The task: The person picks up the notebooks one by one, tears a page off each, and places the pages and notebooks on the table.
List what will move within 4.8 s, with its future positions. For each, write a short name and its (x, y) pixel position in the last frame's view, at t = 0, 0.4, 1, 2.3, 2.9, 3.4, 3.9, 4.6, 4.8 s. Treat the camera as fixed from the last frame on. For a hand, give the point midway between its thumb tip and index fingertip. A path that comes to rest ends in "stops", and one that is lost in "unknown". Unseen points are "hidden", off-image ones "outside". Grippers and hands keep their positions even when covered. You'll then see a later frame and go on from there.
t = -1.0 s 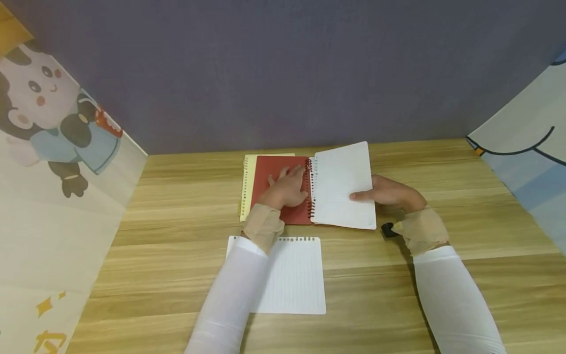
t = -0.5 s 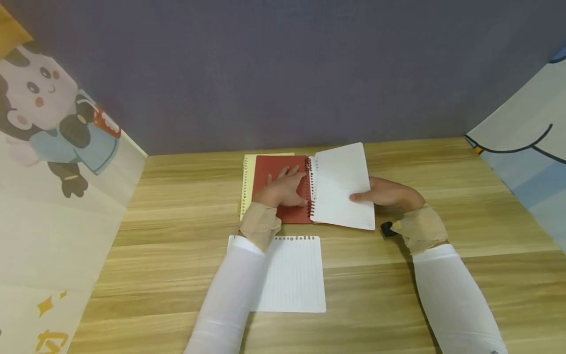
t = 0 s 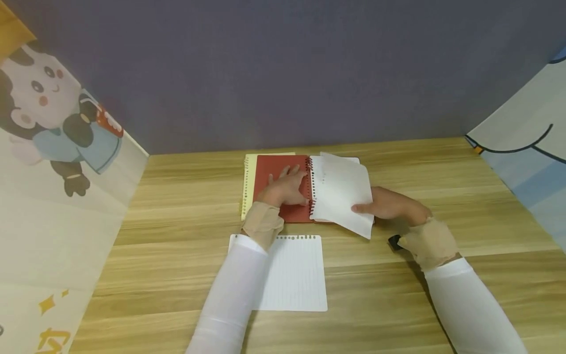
white lined page: (343, 194) (347, 195) (351, 195) (354, 193) (356, 191) (356, 181) (334, 181) (346, 261) (347, 261)
right hand: (357, 205) (358, 202) (361, 201) (366, 199) (370, 195) (369, 184) (360, 187) (341, 276) (341, 276)

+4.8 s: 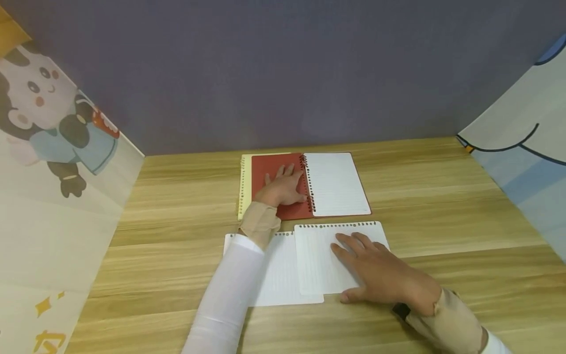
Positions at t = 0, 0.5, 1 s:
right hand: (339, 272) (336, 233) (332, 195)

